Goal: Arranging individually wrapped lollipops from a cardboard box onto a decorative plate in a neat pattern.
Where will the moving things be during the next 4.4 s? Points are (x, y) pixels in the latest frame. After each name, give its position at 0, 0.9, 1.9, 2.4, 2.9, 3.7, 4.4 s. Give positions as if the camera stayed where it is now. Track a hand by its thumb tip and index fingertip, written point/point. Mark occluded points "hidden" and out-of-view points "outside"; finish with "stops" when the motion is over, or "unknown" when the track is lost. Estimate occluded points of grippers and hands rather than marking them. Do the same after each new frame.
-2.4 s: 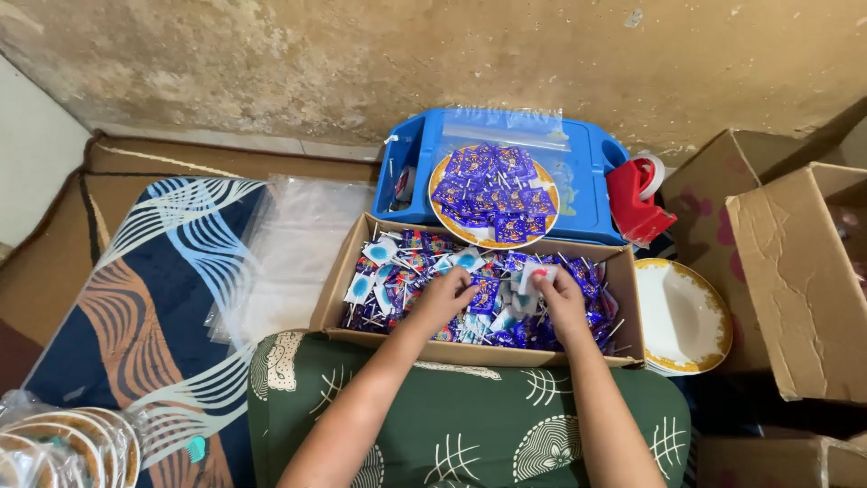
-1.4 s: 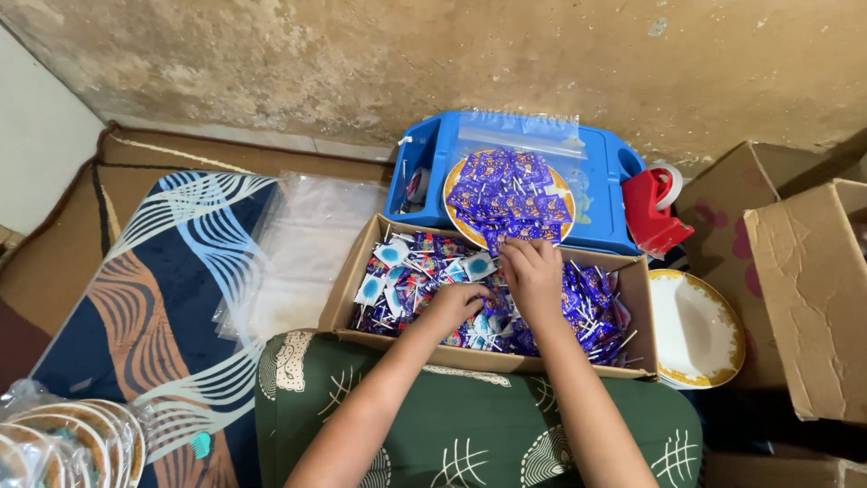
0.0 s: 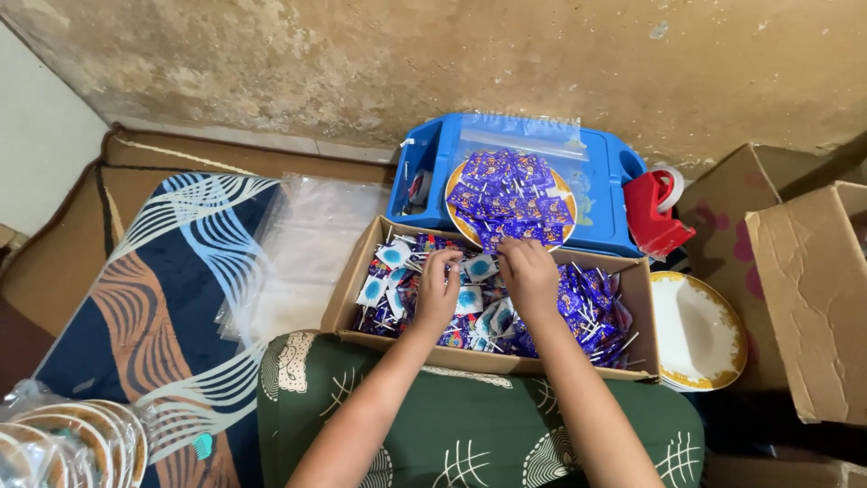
purple wrapped lollipop: hidden hidden hidden (528, 303) (498, 292) (489, 278) (491, 274)
purple wrapped lollipop: hidden hidden hidden hidden (592, 289) (579, 285) (551, 239)
left hand: (454, 264)/(460, 255) (468, 264)/(462, 236) (502, 284)/(498, 259) (525, 318)/(521, 281) (480, 301)/(505, 291) (474, 282)/(470, 266) (484, 281)/(486, 267)
right hand: (500, 250)/(498, 249) (528, 242)/(549, 222) (538, 321)/(533, 307) (543, 293)/(548, 292) (598, 288)/(594, 283) (578, 293)/(586, 273) (564, 248)/(557, 245)

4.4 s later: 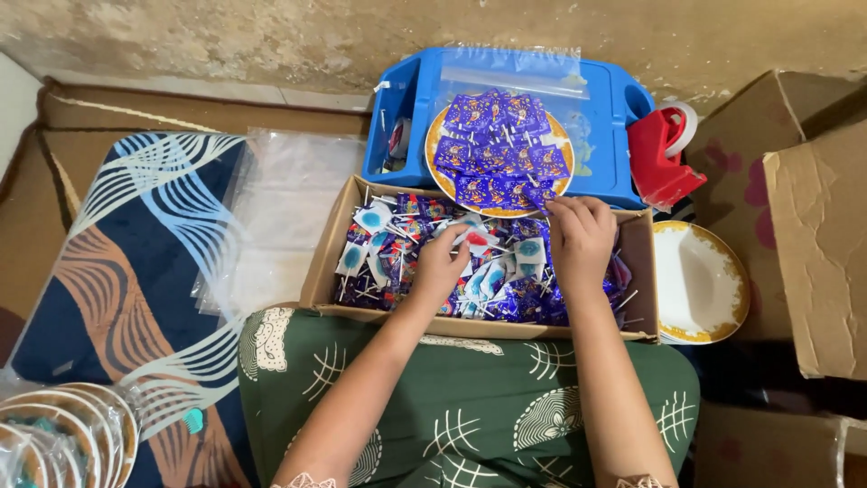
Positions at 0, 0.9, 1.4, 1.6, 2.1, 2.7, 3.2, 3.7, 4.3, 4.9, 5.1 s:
purple wrapped lollipop: (474, 237) (471, 232) (481, 252) (509, 231) (498, 181) (474, 152) (460, 146) stops
purple wrapped lollipop: hidden hidden hidden hidden hidden hidden hidden (526, 281) (522, 270) (530, 244) (560, 265)
left hand: (467, 244)/(470, 228) (478, 247)/(480, 224) (461, 244)/(469, 238) (456, 239)/(446, 217) (450, 236)/(451, 219) (447, 237)/(452, 223) (450, 239)/(455, 225) (494, 288)/(492, 286) (479, 286)/(475, 282) (467, 275)/(465, 276) (466, 277)/(466, 278)
right hand: (554, 206)/(547, 203) (510, 234)/(502, 221) (508, 269)/(506, 265) (533, 245)/(536, 245) (535, 198)/(538, 197) (501, 173)/(507, 172) (511, 167)/(513, 161) (537, 279)/(538, 273) (559, 272)/(561, 268) (567, 269)/(567, 270) (583, 252)/(581, 257)

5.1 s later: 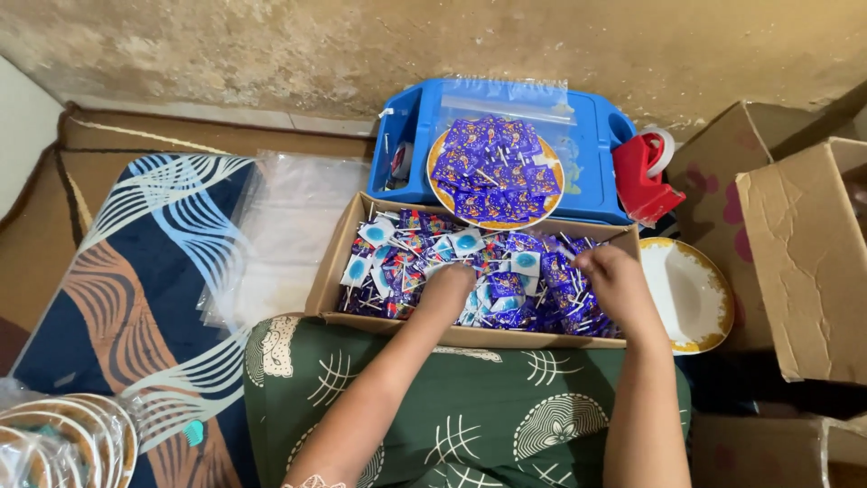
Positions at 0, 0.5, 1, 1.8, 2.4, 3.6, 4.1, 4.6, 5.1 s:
purple wrapped lollipop: (558, 270) (533, 187) (503, 166) (490, 162) stops
purple wrapped lollipop: hidden hidden hidden (508, 248) (530, 265) (533, 181) (510, 165) stops
left hand: (468, 287)/(467, 288) (470, 288)/(468, 291) (473, 288)/(471, 291) (476, 271)/(476, 266) (492, 281)/(492, 273) (482, 263)/(489, 262) (481, 265)/(488, 262) (485, 274)/(491, 271) (486, 281)/(492, 278)
right hand: (578, 259)/(576, 264) (564, 211)/(568, 216) (532, 185)/(537, 191) (539, 245)/(544, 249) (495, 280)/(497, 286) (558, 198)/(560, 199) (524, 185)/(535, 187) (590, 217)/(591, 219) (576, 287)/(581, 282)

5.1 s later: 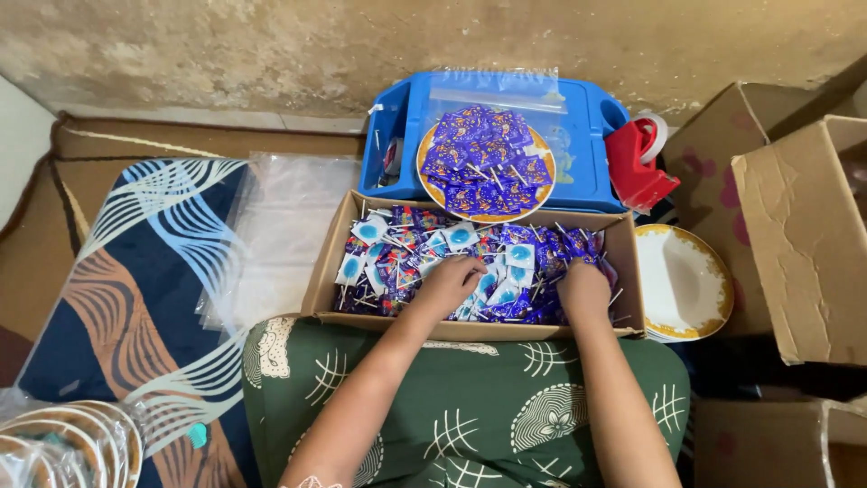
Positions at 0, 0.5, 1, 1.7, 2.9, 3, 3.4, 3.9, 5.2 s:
purple wrapped lollipop: hidden (519, 257) (512, 271) (508, 283) (525, 203) (528, 197) (531, 171) (524, 159) (521, 153)
purple wrapped lollipop: hidden (528, 282) hidden hidden hidden hidden hidden hidden (518, 195)
left hand: (479, 275)/(485, 272) (488, 282)/(497, 256) (480, 273)/(484, 270) (465, 275)/(469, 272) (468, 284)/(465, 284) (468, 283)/(465, 283) (470, 285)/(468, 284) (473, 284)/(471, 282) (470, 259)/(481, 252)
right hand: (572, 278)/(577, 273) (535, 280)/(532, 270) (526, 286)/(529, 269) (535, 290)/(532, 284) (552, 218)/(557, 218) (556, 211)/(557, 212) (551, 184)/(557, 188) (540, 176)/(549, 181) (529, 194)/(524, 198)

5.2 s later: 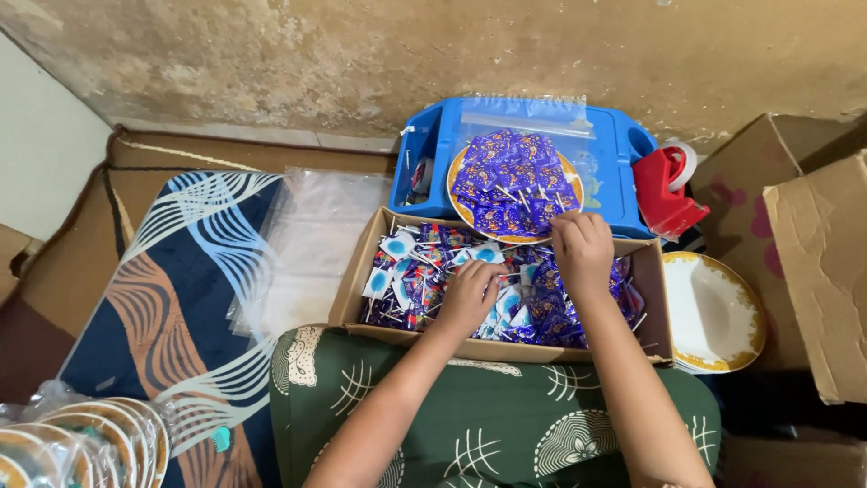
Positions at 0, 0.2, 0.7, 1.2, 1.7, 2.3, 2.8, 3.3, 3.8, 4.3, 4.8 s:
purple wrapped lollipop: (545, 218) (530, 241) (543, 216) (546, 215) (546, 215) (546, 215) (546, 215) hidden hidden hidden hidden
purple wrapped lollipop: hidden hidden hidden hidden hidden (555, 278) (538, 278) (584, 248) (545, 211) (529, 212) (531, 214)
purple wrapped lollipop: hidden hidden hidden hidden hidden (523, 302) (509, 278) (498, 278) stops
left hand: (495, 279)/(506, 273) (496, 278)/(506, 274) (496, 282)/(507, 278) (499, 291)/(507, 285) (500, 294)/(506, 285) (515, 301)/(514, 297) (501, 280)/(507, 255) (497, 275)/(503, 267) (499, 277)/(502, 270) (495, 274)/(500, 269) (494, 275)/(488, 263)
right hand: (556, 218)/(551, 222) (543, 245)/(536, 247) (558, 225)/(550, 223) (575, 271)/(572, 265) (537, 291)/(537, 274) (557, 270)/(553, 268) (542, 287)/(537, 277) (599, 249)/(598, 237) (537, 226)/(536, 222) (530, 222)/(526, 218) (512, 276)/(511, 271)

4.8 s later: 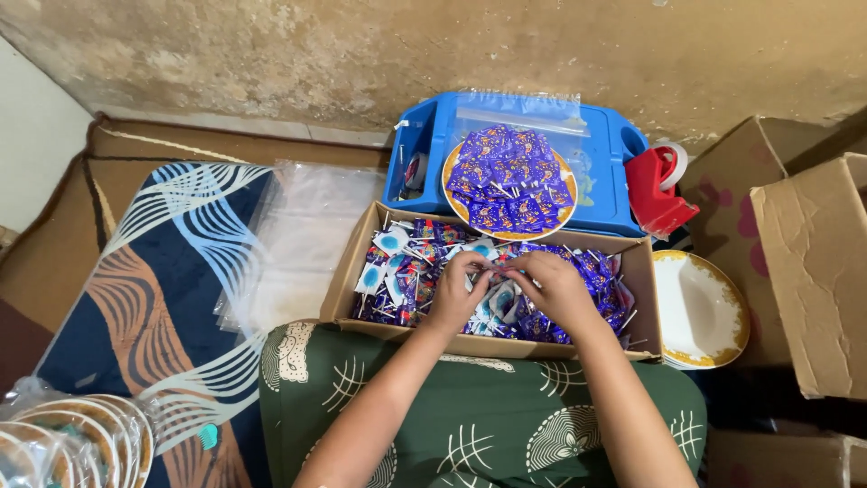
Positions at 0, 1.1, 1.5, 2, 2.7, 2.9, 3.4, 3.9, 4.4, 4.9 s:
purple wrapped lollipop: (496, 268) (503, 216) (501, 215) (501, 215) (501, 215) (501, 215) (501, 215) hidden hidden hidden
purple wrapped lollipop: hidden hidden hidden (559, 279) (559, 275) (562, 281) (538, 240) (512, 216) (504, 205) (504, 205)
purple wrapped lollipop: hidden hidden hidden hidden (519, 289) (496, 275) (451, 234) (445, 235) (449, 234) (479, 221)
left hand: (489, 272)/(483, 260) (475, 264)/(480, 258) (479, 266)/(484, 257) (493, 289)/(499, 281) (509, 301)/(517, 280) (500, 277)/(501, 267) (442, 263)/(451, 236) (436, 262)/(443, 229) (440, 260)/(445, 227) (466, 270)/(467, 240)
right hand: (507, 273)/(506, 268) (516, 219)/(513, 218) (535, 223)/(533, 217) (541, 312)/(552, 283) (559, 271)/(574, 256) (573, 271)/(585, 252) (553, 249)/(547, 233) (519, 224)/(518, 220) (489, 238)/(480, 220) (492, 235)/(483, 225)

